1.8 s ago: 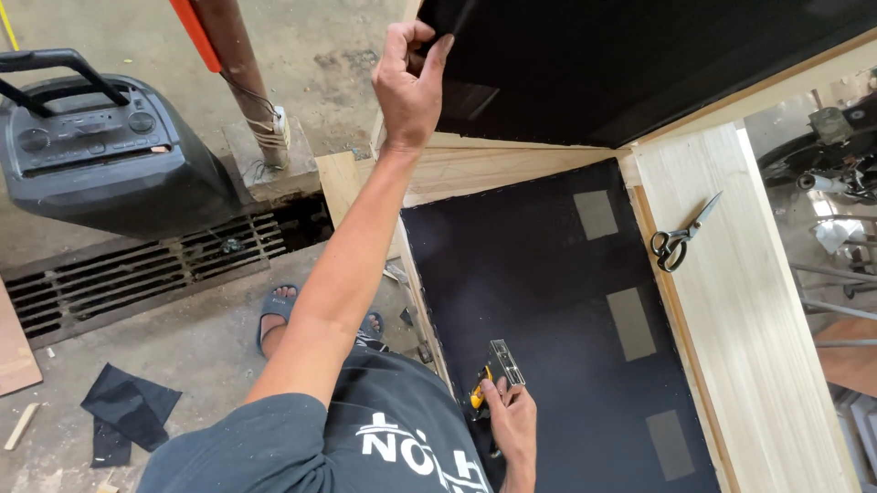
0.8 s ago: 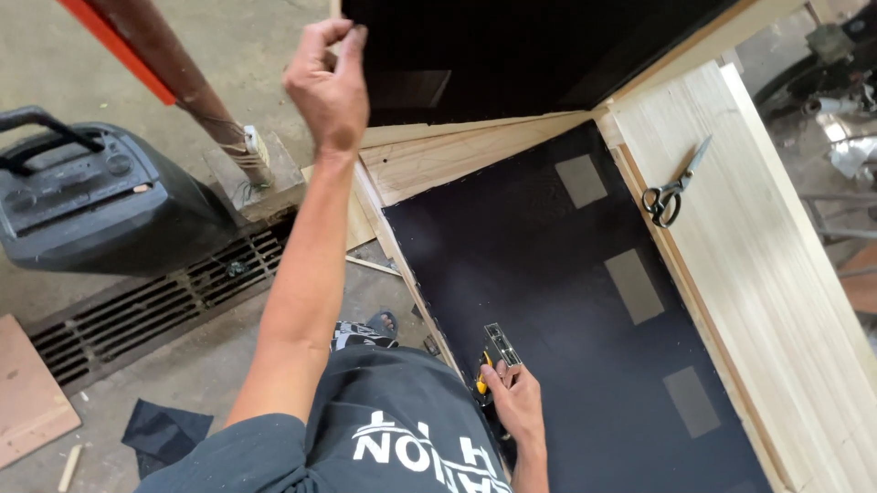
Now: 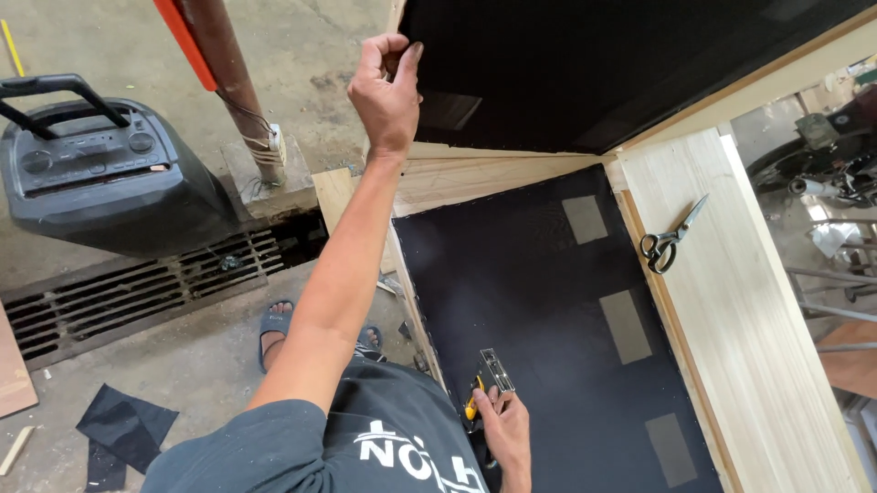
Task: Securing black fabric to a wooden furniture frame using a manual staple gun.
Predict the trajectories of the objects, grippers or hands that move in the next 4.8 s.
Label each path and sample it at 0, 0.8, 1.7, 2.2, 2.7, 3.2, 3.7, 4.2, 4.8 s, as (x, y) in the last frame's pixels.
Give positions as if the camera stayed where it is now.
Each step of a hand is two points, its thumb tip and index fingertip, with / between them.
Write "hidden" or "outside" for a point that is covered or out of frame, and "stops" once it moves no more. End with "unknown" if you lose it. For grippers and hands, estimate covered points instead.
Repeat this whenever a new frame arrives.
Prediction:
chrome staple gun with yellow grip: (488, 386) (479, 385) (353, 316) (340, 303) (334, 276) (331, 221) (327, 182) (347, 132) (376, 100)
left hand: (415, 44)/(407, 49) (420, 49)/(417, 50) (428, 14)/(413, 23) (420, 11)/(412, 15) (423, 25)/(405, 17) (428, 33)/(413, 27) (440, 28)/(417, 26) (423, 23)/(407, 16) (413, 19)/(414, 44)
right hand: (478, 390)/(495, 412) (468, 390)/(487, 412) (333, 323)/(342, 356) (322, 308)/(331, 333) (316, 283)/(320, 301) (315, 221)/(317, 227) (317, 178)/(306, 205) (347, 131)/(335, 160) (384, 93)/(373, 77)

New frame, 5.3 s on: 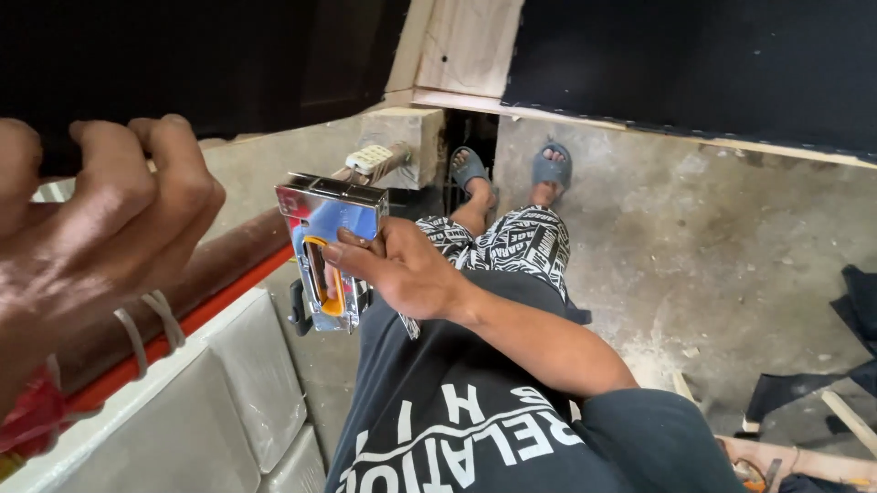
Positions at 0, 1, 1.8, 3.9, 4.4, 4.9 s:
chrome staple gun with yellow grip: (333, 249) (311, 222) (279, 210) (536, 225) (524, 237) (518, 226)
left hand: (153, 166)/(138, 154) (127, 183)/(156, 133) (135, 176)/(149, 135) unknown
right hand: (325, 251)/(346, 286) (297, 223)/(337, 265) (253, 211)/(276, 266) (551, 202)/(550, 213) (535, 215)/(531, 224) (524, 200)/(519, 210)

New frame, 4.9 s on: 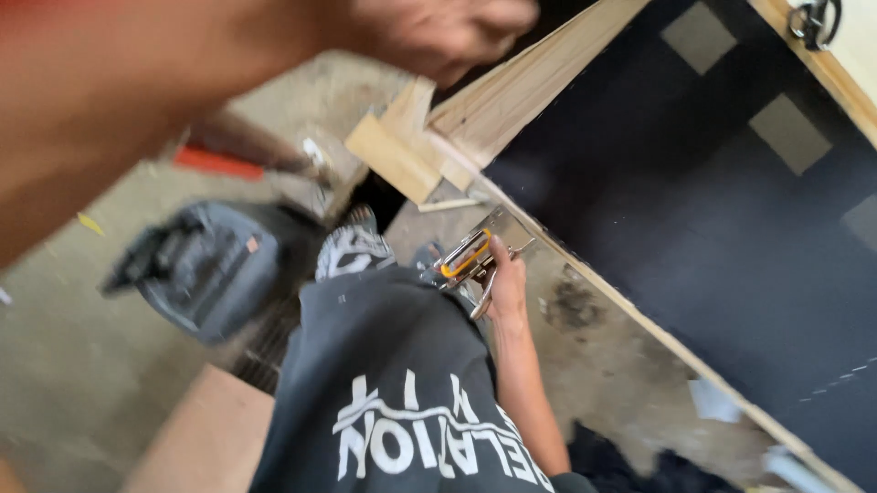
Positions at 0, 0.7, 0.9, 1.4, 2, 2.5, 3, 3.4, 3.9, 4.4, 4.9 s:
chrome staple gun with yellow grip: (478, 252) (459, 215) (468, 220) (453, 228) (452, 223) (443, 205) (446, 208) (447, 207) (443, 194) (425, 141) (432, 134)
right hand: (494, 234)/(482, 242) (455, 210)/(468, 239) (470, 209)/(454, 220) (459, 221)/(473, 221) (452, 217)/(459, 223) (443, 202)/(424, 227) (444, 204)/(428, 231) (445, 202)/(428, 226) (445, 191)/(427, 214) (424, 136)/(413, 156) (429, 124)/(419, 144)

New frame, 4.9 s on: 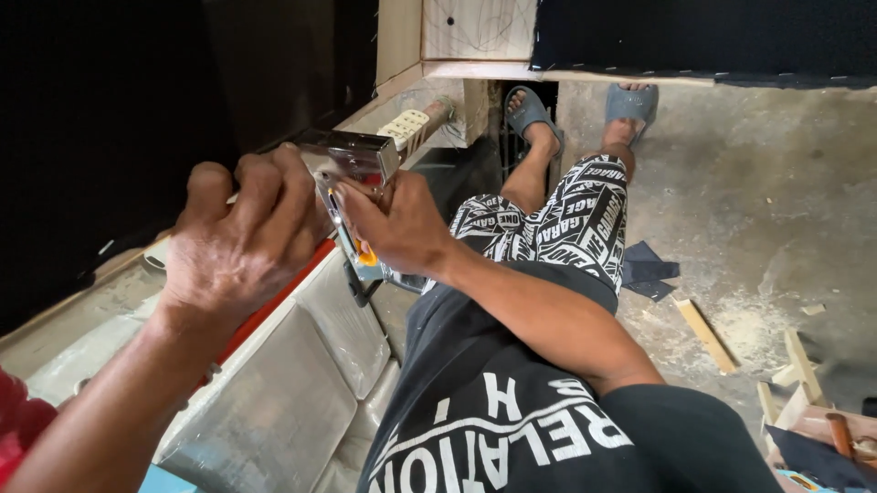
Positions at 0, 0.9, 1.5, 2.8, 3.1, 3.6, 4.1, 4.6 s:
chrome staple gun with yellow grip: (356, 196) (386, 180) (391, 163) (295, 258) (297, 249) (305, 253) (271, 279) (374, 213)
left hand: (300, 183)/(289, 165) (365, 161)/(291, 137) (301, 153)/(344, 112) (193, 191)/(208, 240) (203, 195)/(217, 245) (188, 209)/(217, 256) (182, 221)/(216, 279) (190, 219)/(206, 286)
right hand: (338, 194)/(349, 228) (378, 172)/(402, 203) (379, 152)/(401, 188) (288, 264)/(336, 300) (285, 251)/(323, 286) (286, 267)/(336, 305) (243, 280)/(290, 322) (354, 226)/(388, 197)

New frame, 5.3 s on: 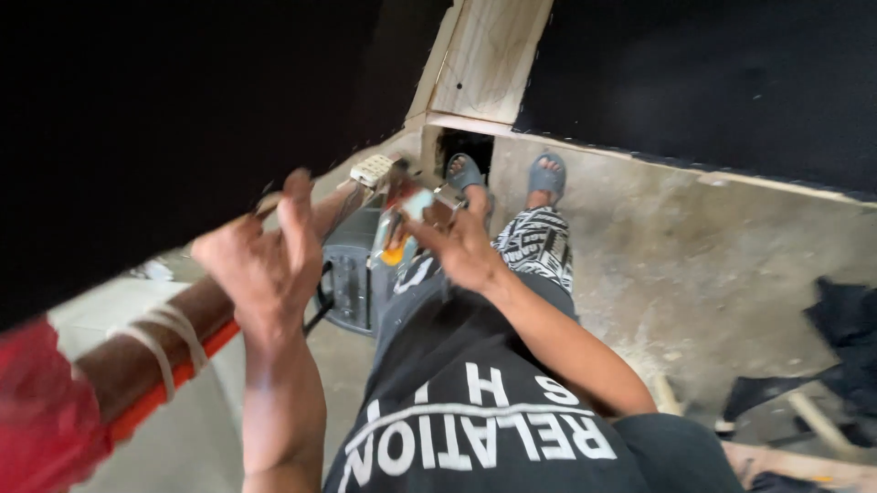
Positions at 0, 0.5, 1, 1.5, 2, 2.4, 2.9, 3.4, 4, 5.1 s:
chrome staple gun with yellow grip: (411, 219) (422, 252) (452, 248) (561, 147) (568, 144) (577, 169) (571, 175) (593, 148) (583, 90) (548, 162)
left hand: (292, 169)/(279, 231) outside outside outside unknown
right hand: (397, 215)/(405, 234) (426, 257)/(409, 243) (464, 250)/(475, 270) (555, 155)/(546, 168) (575, 140)/(543, 120) (576, 167)/(560, 165) (571, 181)/(571, 190) (595, 154)/(574, 135) (583, 136)/(585, 121) (564, 241)/(614, 211)

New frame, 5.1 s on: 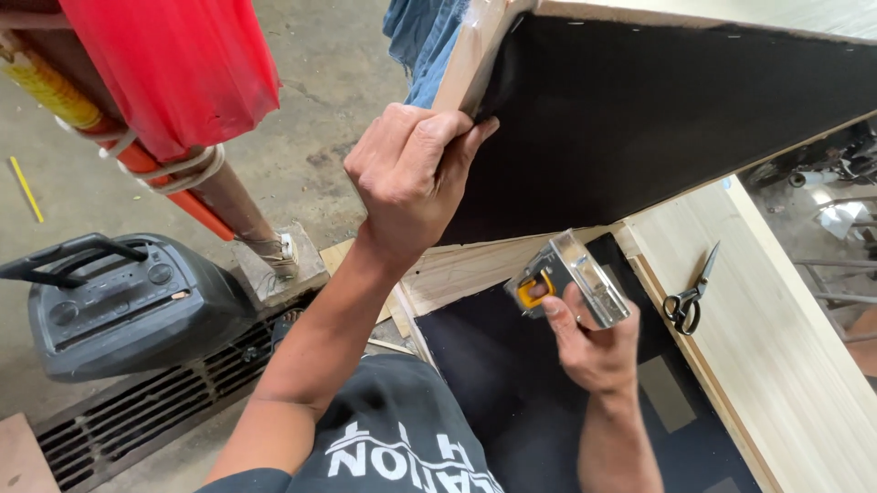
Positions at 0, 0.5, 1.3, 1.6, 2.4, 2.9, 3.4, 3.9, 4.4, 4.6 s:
chrome staple gun with yellow grip: (565, 281) (574, 151) (540, 147) (584, 133) (591, 231) (572, 275) (551, 290) (547, 273) (520, 189) (495, 177)
left hand: (490, 114)/(465, 133) (477, 111)/(460, 131) (466, 108)/(453, 135) (468, 102)/(455, 135) (481, 110)/(459, 131) (500, 81)/(492, 80) (477, 64)/(494, 95) (491, 70)/(455, 22) (493, 48)/(484, 12) (491, 48)/(485, 6)
right hand: (551, 300)/(560, 307) (579, 154)/(601, 174) (564, 112)/(604, 163) (608, 118)/(625, 125) (587, 214)/(604, 207) (545, 285)/(560, 285) (531, 301)/(536, 298) (540, 283)/(533, 281) (545, 182)/(500, 197) (527, 152)/(478, 182)

